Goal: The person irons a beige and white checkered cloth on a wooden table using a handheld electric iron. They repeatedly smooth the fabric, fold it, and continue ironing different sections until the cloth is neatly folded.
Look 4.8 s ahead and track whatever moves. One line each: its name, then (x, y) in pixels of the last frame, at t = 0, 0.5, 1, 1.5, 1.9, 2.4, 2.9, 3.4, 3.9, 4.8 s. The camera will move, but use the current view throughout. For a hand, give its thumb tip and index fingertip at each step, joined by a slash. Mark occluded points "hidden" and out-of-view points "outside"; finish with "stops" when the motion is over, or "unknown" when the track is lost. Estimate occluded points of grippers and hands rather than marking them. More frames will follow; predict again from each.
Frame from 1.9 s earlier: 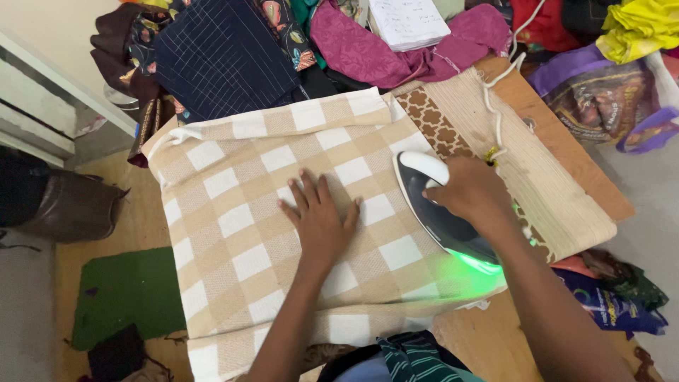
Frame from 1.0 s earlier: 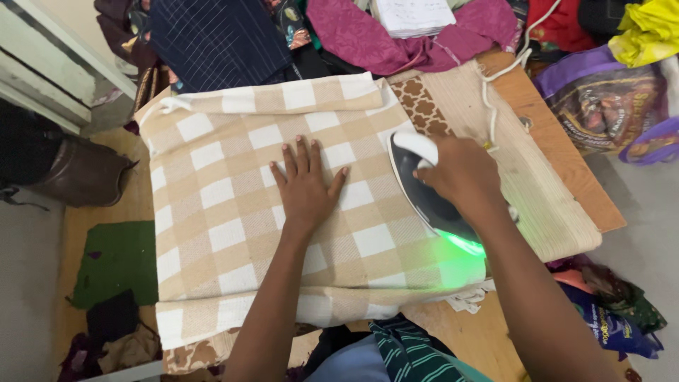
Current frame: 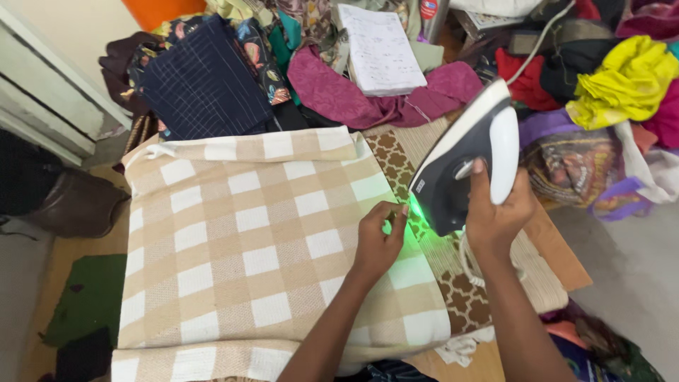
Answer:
black and white electric iron: (465, 161) (462, 154) (465, 156) (456, 175) stops
beige and white checkered cloth: (271, 255) (271, 255) (271, 255) (271, 255) (271, 255) (267, 266) (258, 270) (255, 223) (221, 229) (214, 237)
left hand: (408, 209)/(405, 214) (436, 200)/(418, 210) (433, 193)/(417, 204) (393, 201)/(389, 208) (251, 234)/(246, 239) (151, 266)/(154, 272) (76, 223)/(72, 228) (126, 199)/(123, 197) (180, 307)/(168, 300) (91, 329)/(89, 306)
right hand: (476, 160)/(485, 177) (474, 162)/(478, 161) (463, 167)/(480, 163) (402, 208)/(418, 194) (364, 208)/(386, 201) (355, 196)/(362, 196) (344, 127)/(348, 133) (336, 152)/(338, 133) (341, 224)/(366, 201) (366, 237)/(374, 237)

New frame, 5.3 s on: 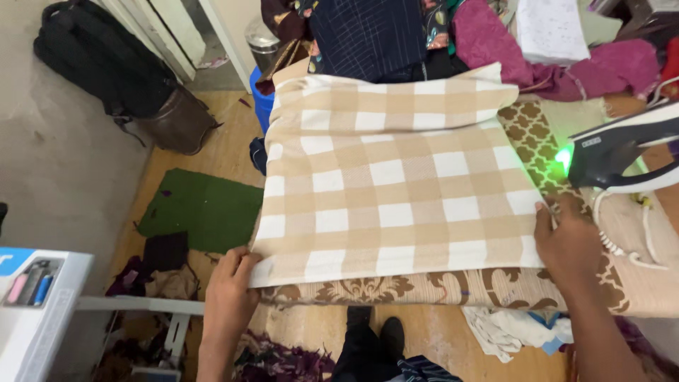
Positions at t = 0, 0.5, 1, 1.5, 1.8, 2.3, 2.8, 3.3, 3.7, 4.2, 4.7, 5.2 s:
black and white electric iron: (631, 151) (631, 151) (631, 151) (631, 151) (631, 151) (631, 151) (654, 136) (595, 221) (556, 240) (533, 215) (499, 227) (473, 236)
left hand: (253, 282)/(256, 259) (247, 322)/(248, 259) (424, 235)/(423, 209) (340, 242)/(325, 208) (401, 242)/(386, 203) (532, 258)/(529, 210) (529, 256)/(525, 213) (503, 232)/(511, 204) (414, 186)/(406, 159) (347, 188)/(331, 164) (341, 194)/(325, 170) (330, 204)/(320, 179)
right hand: (540, 205)/(549, 200) (537, 213)/(559, 203) (428, 232)/(434, 199) (509, 228)/(538, 192) (512, 230)/(537, 196) (609, 211)/(635, 213) (636, 146)/outside (586, 194)/(629, 153) (549, 206)/(550, 181) (513, 181)/(512, 160) (464, 211)/(467, 187) (437, 245)/(435, 215)

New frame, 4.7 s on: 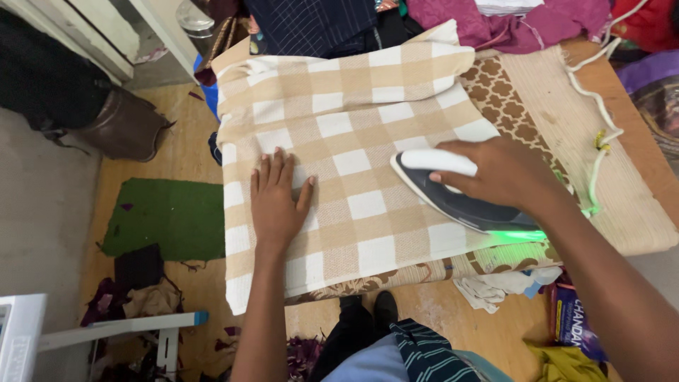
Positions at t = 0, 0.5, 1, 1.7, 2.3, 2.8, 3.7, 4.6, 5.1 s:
black and white electric iron: (472, 191) (445, 204) (370, 220) (324, 197) (291, 157) (302, 172) (310, 225) (443, 172) (457, 186)
left hand: (309, 179)/(288, 156) (299, 191)/(284, 166) (268, 187)/(272, 167) (221, 181)/(230, 168) (212, 180)/(223, 168) (211, 179)/(214, 169) (186, 176)/(207, 166) (326, 177)/(298, 150) (329, 174)/(302, 149)
right hand: (436, 180)/(436, 155) (412, 220)/(407, 189) (340, 255)/(331, 226) (287, 210)/(293, 192) (243, 149)/(258, 138) (256, 168)/(271, 156) (262, 232)/(283, 213) (428, 128)/(453, 133) (436, 144)/(459, 143)

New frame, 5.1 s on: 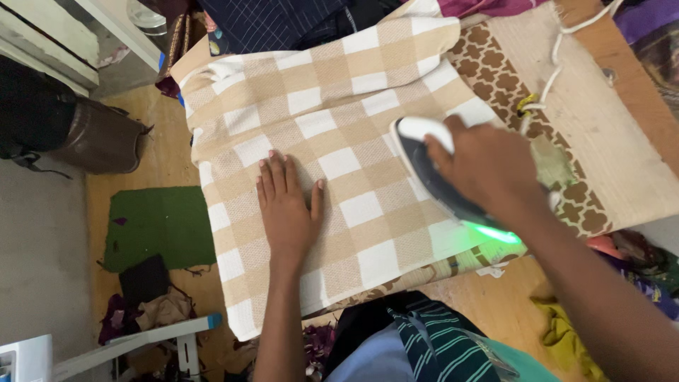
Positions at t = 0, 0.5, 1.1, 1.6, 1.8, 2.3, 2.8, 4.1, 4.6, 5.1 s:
black and white electric iron: (456, 178) (473, 202) (534, 157) (530, 173) (530, 162) (518, 125) (510, 114) (443, 133) (421, 166) (390, 206)
beige and white checkered cloth: (339, 170) (339, 170) (339, 170) (339, 170) (345, 140) (358, 138) (355, 133) (370, 175) stops
left hand: (319, 180)/(285, 157) (379, 170)/(356, 145) (417, 184)/(407, 154) (471, 87)/(485, 74) (465, 89)/(474, 78) (448, 67)/(469, 51) (442, 67)/(486, 25) (342, 198)/(298, 172) (302, 205)/(281, 181) (286, 219)/(269, 187)
right hand: (429, 137)/(454, 131) (438, 166)/(457, 164) (520, 108)/(541, 108) (509, 136)/(532, 148) (512, 123)/(525, 124) (498, 89)/(515, 95) (488, 76)/(516, 90) (414, 91)/(443, 92) (384, 139)/(408, 128) (347, 197)/(366, 181)

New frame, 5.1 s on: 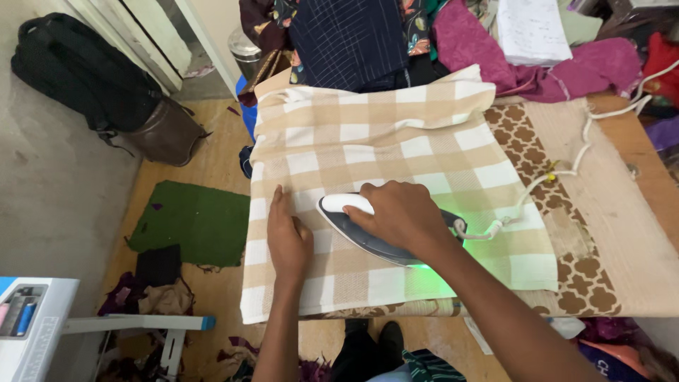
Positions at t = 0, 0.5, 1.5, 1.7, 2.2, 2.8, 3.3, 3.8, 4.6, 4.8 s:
black and white electric iron: (384, 228) (465, 201) (402, 239) (376, 244) (312, 196) (300, 198) (307, 253) (397, 250) (555, 242) (604, 249)
left hand: (293, 220)/(287, 188) (324, 213)/(305, 190) (304, 224)/(286, 200) (287, 230)/(267, 206) (258, 236)/(257, 213) (216, 224)/(244, 217) (210, 194)/(254, 191) (280, 207)/(289, 197) (421, 233)/(406, 194) (492, 251)/(484, 207)
right hand: (349, 210)/(370, 202) (446, 159)/(470, 164) (370, 218)/(390, 206) (341, 230)/(358, 214) (275, 181)/(280, 157) (259, 183)/(269, 172) (266, 269)/(267, 254) (365, 253)/(356, 231) (535, 204)/(570, 202) (583, 212)/(613, 212)

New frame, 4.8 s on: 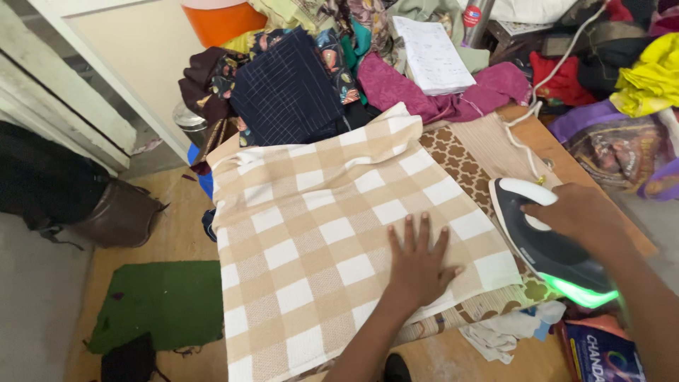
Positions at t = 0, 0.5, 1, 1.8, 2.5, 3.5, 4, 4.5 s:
black and white electric iron: (546, 239) (552, 173) (569, 162) (567, 175) stops
beige and white checkered cloth: (345, 239) (345, 239) (345, 239) (345, 239) (372, 240) (362, 250) stops
left hand: (458, 264)/(440, 225) (505, 231)/(482, 242) (529, 228)/(505, 220) (395, 252)/(397, 248) (265, 296)/(263, 295) (346, 249)/(347, 222) (301, 256)/(263, 238) (377, 228)/(349, 204)
right hand: (520, 210)/(544, 205) (552, 162)/(561, 169) (563, 170)/(563, 179) (520, 235)/(544, 227) (497, 237)/(502, 229) (356, 251)/(345, 220) (405, 201)/(423, 168) (390, 226)/(394, 198)

